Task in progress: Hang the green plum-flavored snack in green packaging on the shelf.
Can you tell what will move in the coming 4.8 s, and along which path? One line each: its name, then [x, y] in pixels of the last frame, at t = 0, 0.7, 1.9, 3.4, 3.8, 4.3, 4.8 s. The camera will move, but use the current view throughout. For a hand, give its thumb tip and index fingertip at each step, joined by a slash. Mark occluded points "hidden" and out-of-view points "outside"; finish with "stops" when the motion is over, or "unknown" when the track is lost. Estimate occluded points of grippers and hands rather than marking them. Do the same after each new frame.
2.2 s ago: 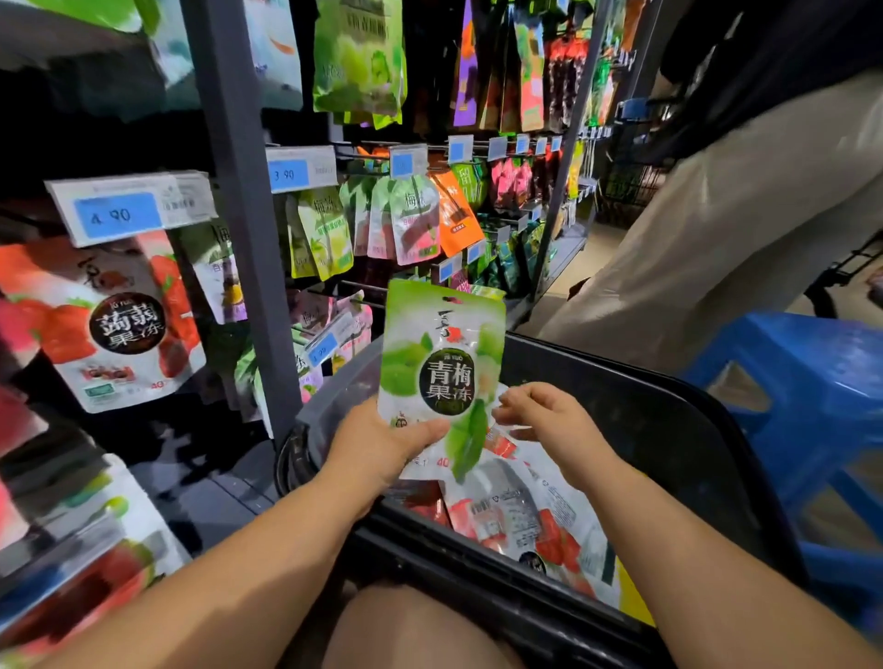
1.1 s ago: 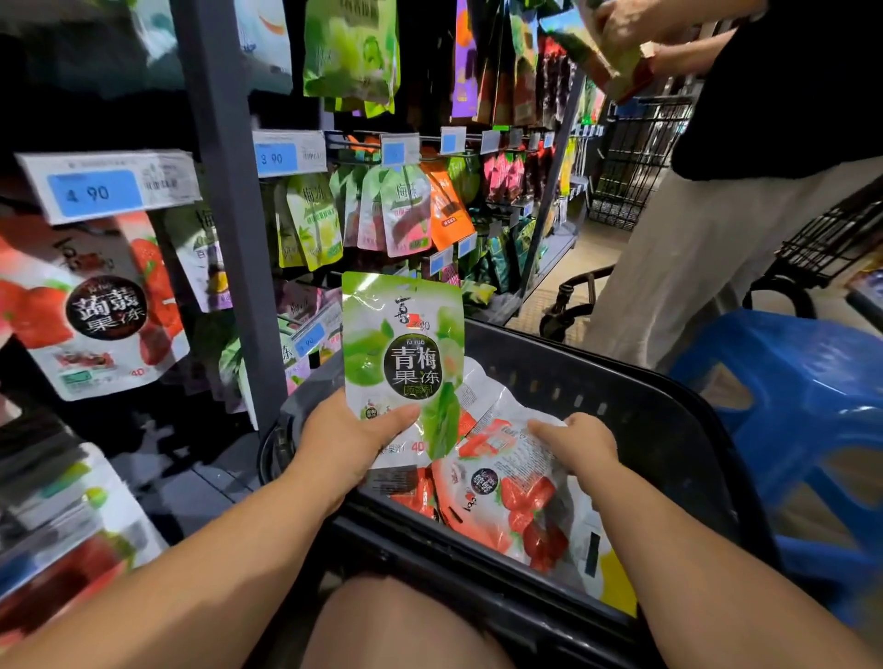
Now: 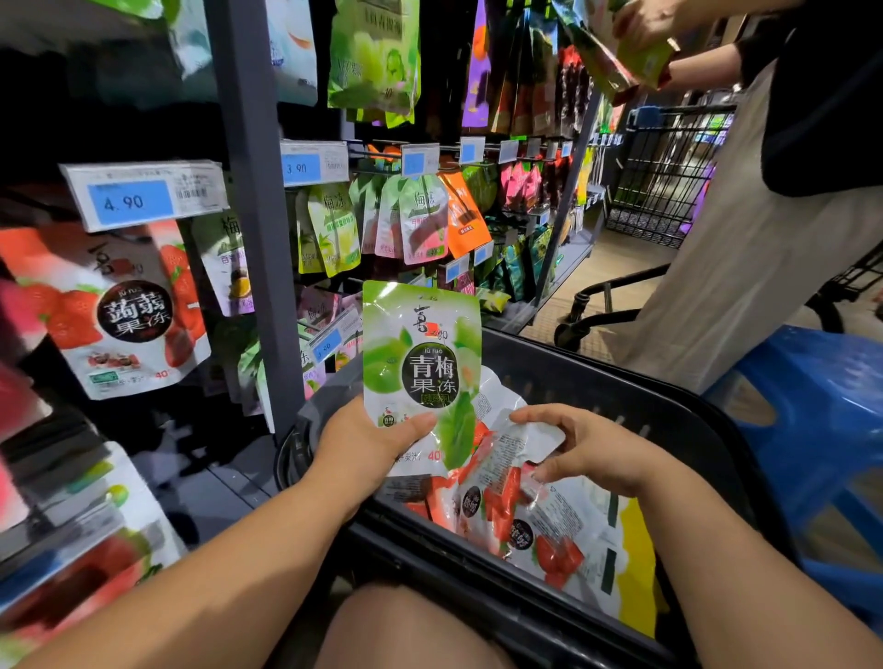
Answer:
green plum jelly pouch: [422, 372] [420, 371] [291, 312] outside outside outside outside
orange strawberry jelly pouch: [494, 476] [514, 466] [415, 298] outside outside outside [178, 98]
left hand: [432, 417]/[422, 395] [432, 414]/[420, 390] [369, 325]/[345, 306] outside outside outside outside
right hand: [530, 489]/[506, 426] [544, 414]/[559, 431] [510, 289]/[481, 315] [257, 43]/[292, 8] [248, 35]/outside [242, 83]/[269, 30] [210, 178]/[227, 119]

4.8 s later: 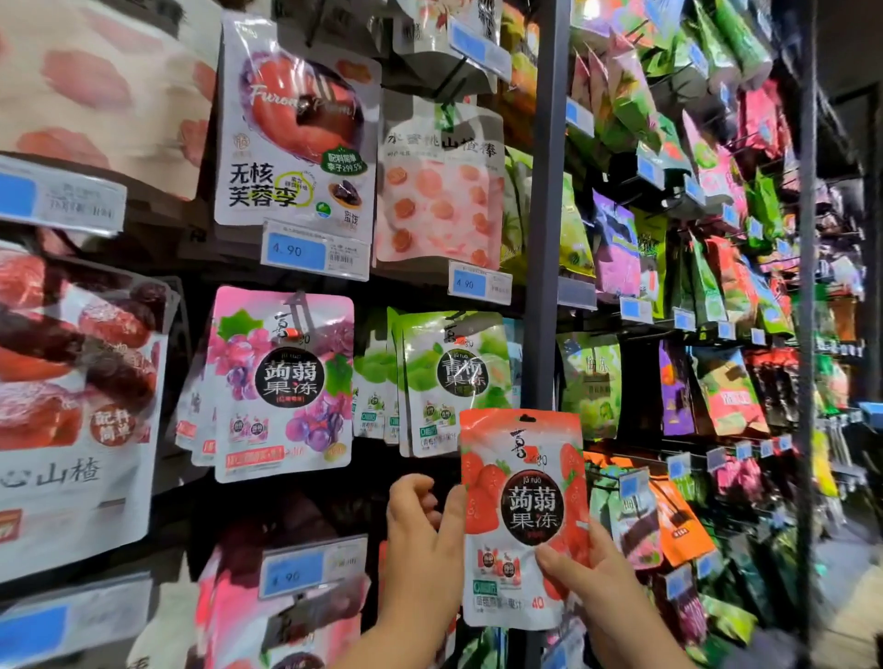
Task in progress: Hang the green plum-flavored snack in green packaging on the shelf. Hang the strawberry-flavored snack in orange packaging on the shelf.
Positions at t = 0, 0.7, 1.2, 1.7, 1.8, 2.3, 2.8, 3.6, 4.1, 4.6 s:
orange strawberry jelly pouch: [526, 515] outside outside [451, 656] [446, 649] [438, 639] [428, 621] stops
left hand: [460, 485]/[436, 480] outside outside [446, 664]/[431, 663] [441, 657]/[413, 650] [431, 668]/[384, 639] outside outside outside outside
right hand: [533, 558]/[541, 517] outside outside/[486, 665] [479, 651]/[478, 660] [476, 647]/[476, 662] [470, 653]/outside outside outside outside outside

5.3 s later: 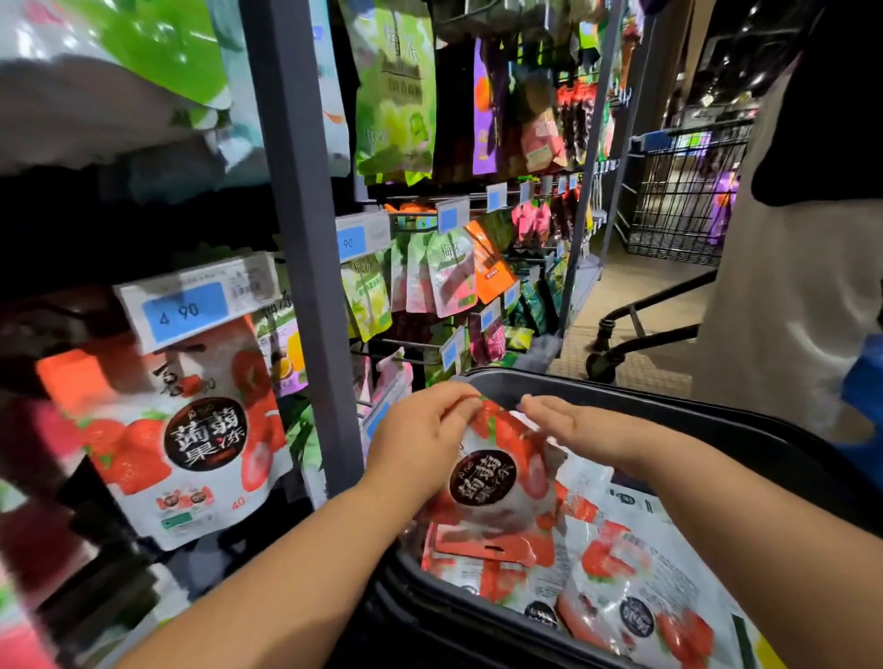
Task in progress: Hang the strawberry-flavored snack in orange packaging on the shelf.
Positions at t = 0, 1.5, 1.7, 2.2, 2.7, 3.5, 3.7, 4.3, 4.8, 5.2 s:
orange strawberry jelly pouch: [493, 469] [444, 384] [443, 386] [441, 388] [425, 384] [436, 384] [442, 385] [432, 385] [368, 387] [252, 493]
orange strawberry jelly pouch: hidden hidden hidden [493, 529] [518, 465] [555, 463] [549, 479] [567, 424] [472, 386] [363, 480]
left hand: [472, 394]/[483, 400] [461, 426]/[452, 403] [461, 429]/[451, 403] [459, 435]/[448, 410] [450, 425]/[434, 400] [449, 433]/[437, 421] [453, 434]/[439, 425] [451, 429]/[441, 419] [444, 445]/[423, 416] [360, 567]/[319, 486]
right hand: [510, 395]/[510, 414] [515, 571]/[499, 481] [515, 575]/[500, 487] [514, 503]/[517, 509] [525, 457]/[547, 461] [563, 398]/[568, 396] [543, 470]/[552, 437] [576, 416]/[568, 389] [481, 367]/[496, 353] [385, 536]/[375, 405]

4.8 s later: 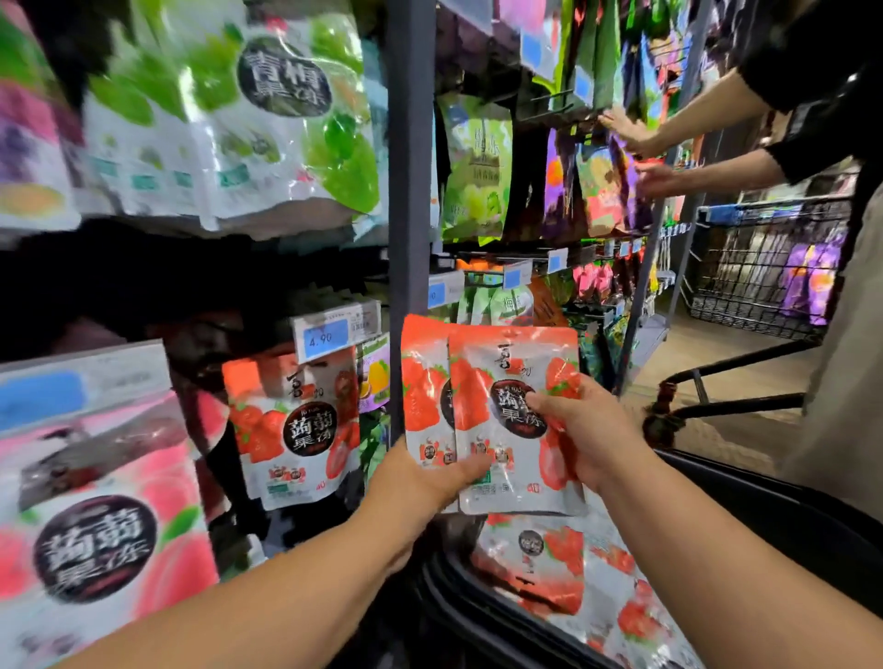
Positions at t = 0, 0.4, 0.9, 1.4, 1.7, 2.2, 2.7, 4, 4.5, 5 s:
orange strawberry jelly pouch: [435, 407] [344, 473] [299, 468] [302, 452] [303, 447] [290, 437] [277, 423] [277, 423] hidden hidden
orange strawberry jelly pouch: [516, 418] [428, 477] [409, 454] [415, 467] [418, 466] [408, 469] [387, 470] [322, 439] [303, 430] [301, 433]
left hand: [489, 460]/[474, 436] [417, 542]/[390, 478] [330, 475]/[330, 462] [317, 461]/[317, 454] [324, 455]/[317, 448] [302, 443]/[297, 445] [270, 454]/[247, 448] [315, 466]/[283, 456] [294, 451]/[267, 447] [291, 487]/[231, 437]
right hand: [525, 403]/[539, 393] [439, 520]/[438, 422] [410, 495]/[408, 460] [433, 495]/[426, 469] [437, 493]/[431, 469] [422, 497]/[417, 473] [398, 501]/[395, 468] [349, 452]/[359, 449] [331, 447]/[347, 427] [331, 451]/[361, 451]

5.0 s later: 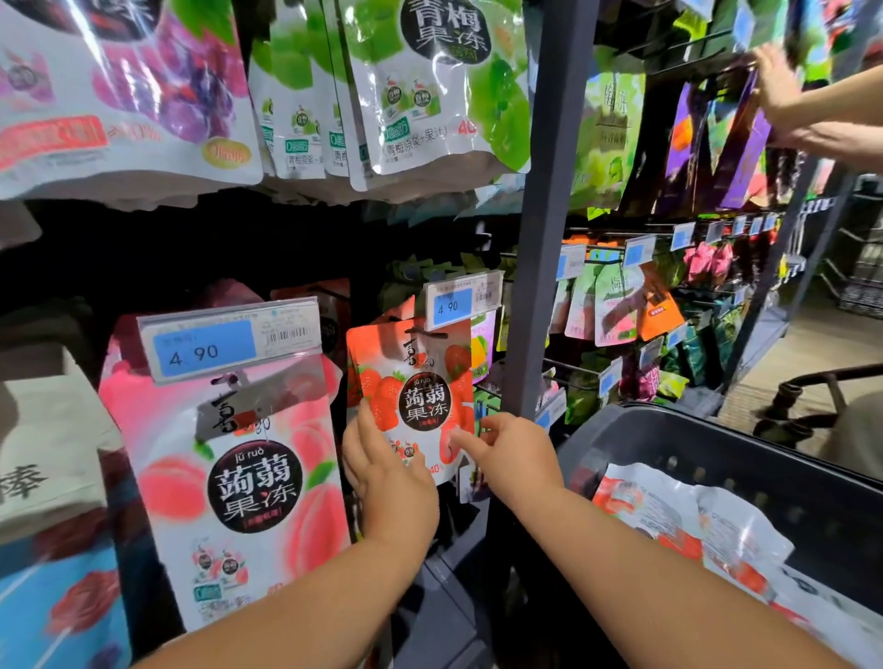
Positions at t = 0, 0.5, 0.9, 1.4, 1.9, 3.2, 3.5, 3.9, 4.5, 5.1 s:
orange strawberry jelly pouch: [417, 403] [392, 396] stops
orange strawberry jelly pouch: [669, 572] [669, 572] [696, 552] [702, 539] [798, 514] [790, 486] [776, 478] [767, 471] [739, 470] [741, 462]
orange strawberry jelly pouch: hidden outside outside outside outside outside [802, 640] [728, 536] [714, 537] [731, 507]
left hand: [415, 454]/[363, 400] [582, 504]/[579, 488] [632, 522]/[627, 519] [630, 520]/[627, 520] [649, 523]/[621, 495] [644, 504]/[613, 472] [635, 493]/[611, 464] [632, 494]/[611, 462] [628, 492]/[607, 461] [637, 498]/[606, 458]
right hand: [452, 424]/[476, 427] [616, 502]/[628, 499] [677, 629]/[672, 564] [686, 545]/[680, 554] [744, 437]/[742, 453] [813, 633]/[837, 616] [843, 590]/[862, 590] [793, 555]/[803, 575] [679, 593]/[723, 523] [735, 512]/[734, 536]

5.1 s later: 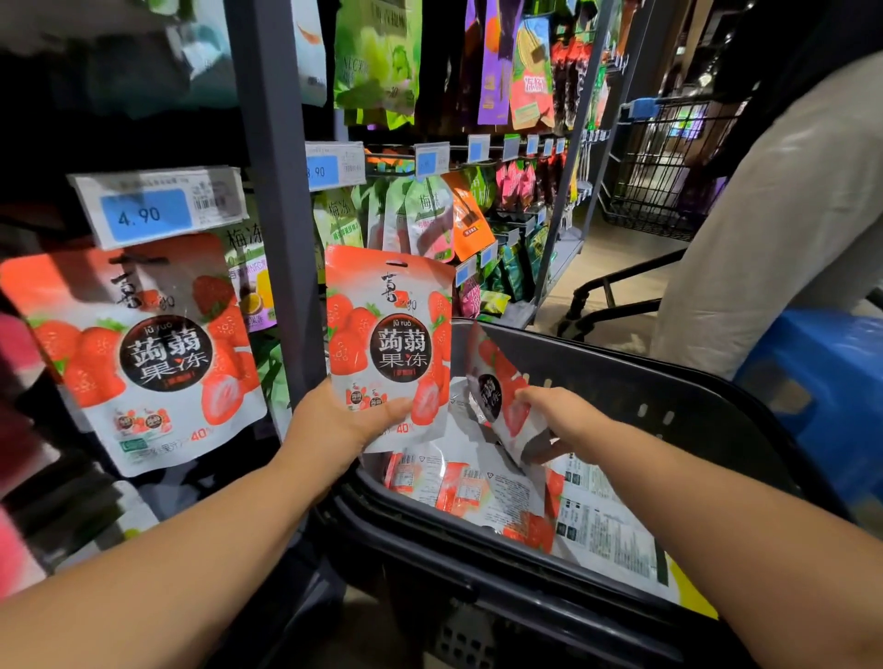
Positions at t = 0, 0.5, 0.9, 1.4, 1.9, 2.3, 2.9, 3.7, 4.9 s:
orange strawberry jelly pouch: [390, 348] [391, 349] [386, 347] [303, 330] [180, 403] [158, 376] [157, 376] [143, 370] [113, 349]
orange strawberry jelly pouch: [504, 397] [528, 403] [536, 323] [400, 346] [303, 394] [282, 406] [263, 407] [269, 406] [229, 404]
left hand: [420, 409]/[395, 377] [428, 404]/[398, 374] [423, 400]/[395, 369] [353, 397]/[333, 379] [207, 421]/[213, 427] [198, 382]/[193, 377] [193, 396]/[194, 381] [165, 395]/[164, 388] [258, 396]/[219, 378]
right hand: [517, 400]/[516, 420] [532, 426]/[546, 420] [538, 373]/[524, 364] [407, 391]/[419, 397] [351, 424]/[340, 385] [332, 424]/[327, 389] [319, 441]/[318, 388] [315, 440]/[318, 392] [293, 424]/[284, 392]

